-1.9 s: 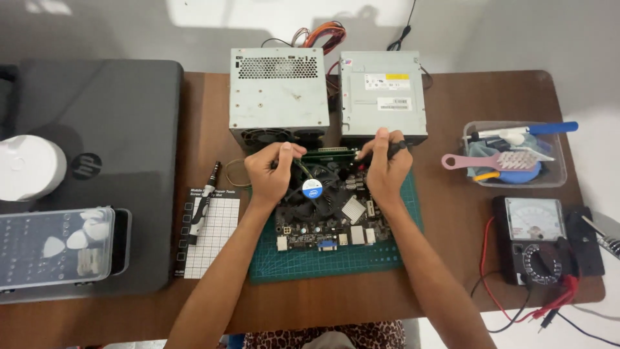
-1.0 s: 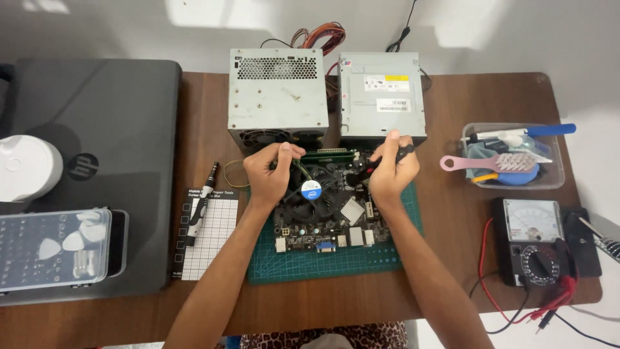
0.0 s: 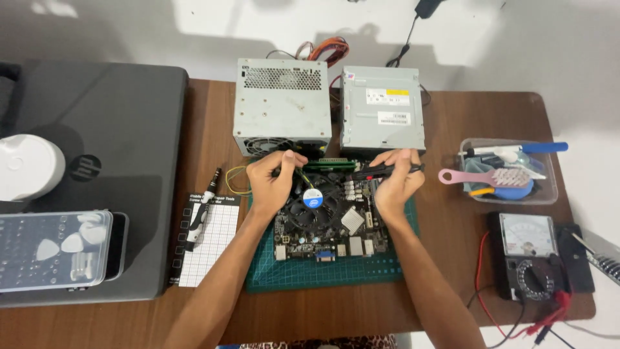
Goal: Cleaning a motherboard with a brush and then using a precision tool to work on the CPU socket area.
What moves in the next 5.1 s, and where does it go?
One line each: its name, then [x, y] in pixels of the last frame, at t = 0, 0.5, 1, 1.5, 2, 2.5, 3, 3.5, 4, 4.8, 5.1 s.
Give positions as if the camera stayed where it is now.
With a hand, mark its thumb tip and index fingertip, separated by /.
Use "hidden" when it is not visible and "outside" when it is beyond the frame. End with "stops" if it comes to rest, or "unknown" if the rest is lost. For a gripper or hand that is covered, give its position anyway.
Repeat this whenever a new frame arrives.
black pen-shaped cleaning brush: [384, 171] [362, 168] [370, 183] [361, 189] [358, 186] [362, 182] [363, 174] [364, 170] [365, 171] [360, 171] [359, 170]
right hand: [409, 149]/[388, 169] [371, 147]/[362, 166] [376, 150]/[366, 178] [347, 162]/[351, 189] [340, 169]/[347, 185] [363, 149]/[358, 175] [370, 151]/[359, 172] [374, 151]/[363, 169] [376, 153]/[363, 168] stops

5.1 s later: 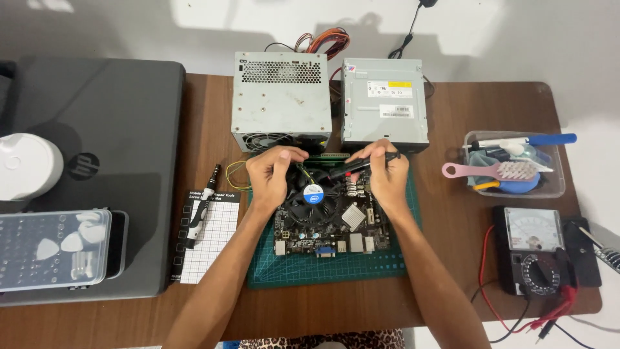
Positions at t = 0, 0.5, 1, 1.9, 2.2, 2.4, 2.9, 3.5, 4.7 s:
black pen-shaped cleaning brush: [360, 165] [370, 159] [369, 157] [370, 151] [338, 138] [337, 146] [348, 150] [341, 150] [343, 147]
right hand: [379, 147]/[362, 160] [409, 144]/[379, 154] [409, 145]/[381, 151] [367, 121]/[373, 139] [316, 129]/[335, 137] [314, 154]/[327, 155] [324, 152]/[334, 157] [318, 148]/[332, 160] [316, 134]/[335, 154]

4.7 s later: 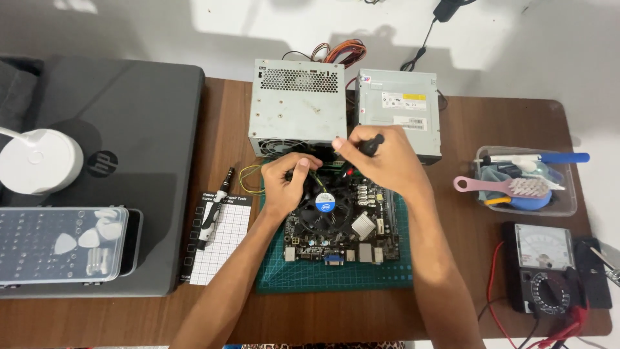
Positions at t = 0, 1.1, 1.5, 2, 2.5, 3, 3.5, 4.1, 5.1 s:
right hand: [334, 142]/[351, 162] [337, 139]/[349, 154] [339, 138]/[348, 150] [342, 138]/[357, 158] [344, 137]/[358, 156] [331, 150]/[344, 164] [335, 146]/[351, 166] [338, 141]/[356, 166] [342, 129]/[356, 154]

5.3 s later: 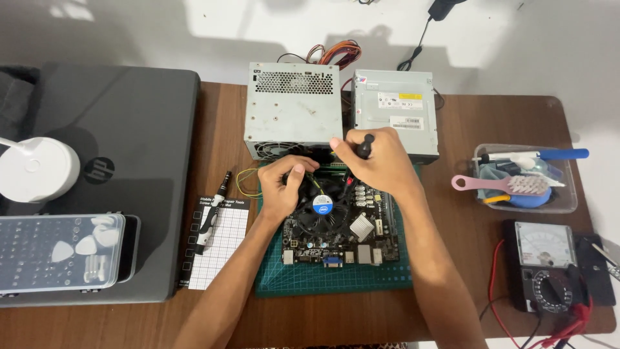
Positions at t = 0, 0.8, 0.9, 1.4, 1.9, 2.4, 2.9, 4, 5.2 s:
black pen-shaped cleaning brush: [357, 162] [353, 156] [345, 157] [343, 156] [345, 158] [354, 168] [345, 160] [342, 151] [333, 161]
left hand: [297, 157]/[316, 169] [297, 157]/[315, 169] [295, 157]/[314, 168] [288, 160]/[312, 169] [284, 159]/[309, 165] [287, 160]/[310, 167] [292, 161]/[311, 169] stops
right hand: [336, 139]/[355, 165] [338, 129]/[356, 153] [328, 138]/[344, 154] [323, 144]/[335, 152] [327, 150]/[331, 159] [331, 161]/[338, 175] [331, 159]/[335, 160] [319, 163]/[321, 159] [309, 171]/[316, 173]

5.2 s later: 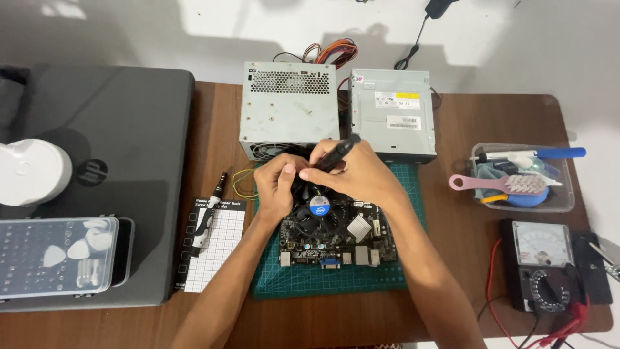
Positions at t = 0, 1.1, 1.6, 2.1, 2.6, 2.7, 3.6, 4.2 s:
black pen-shaped cleaning brush: [328, 162] [333, 172] [346, 173] [334, 157] [334, 166] [337, 158] [329, 169] [333, 168]
right hand: [304, 172]/[312, 174] [308, 195]/[314, 195] [327, 184]/[326, 184] [325, 156]/[326, 119] [322, 181]/[322, 176] [324, 176]/[323, 167] [323, 195]/[308, 193] [323, 184]/[318, 178]

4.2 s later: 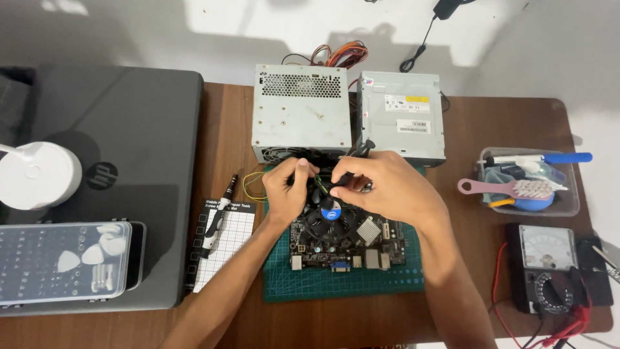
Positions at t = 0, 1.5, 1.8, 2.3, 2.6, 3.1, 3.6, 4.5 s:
black pen-shaped cleaning brush: [347, 174] [369, 177] [362, 165] [359, 153] [354, 162] [352, 156] stops
right hand: [338, 190]/[332, 184] [361, 193]/[364, 193] [353, 180]/[352, 184] [351, 163]/[343, 156] [346, 177]/[338, 175] [341, 165]/[336, 165] [341, 172]/[338, 170] [336, 169]/[334, 166]

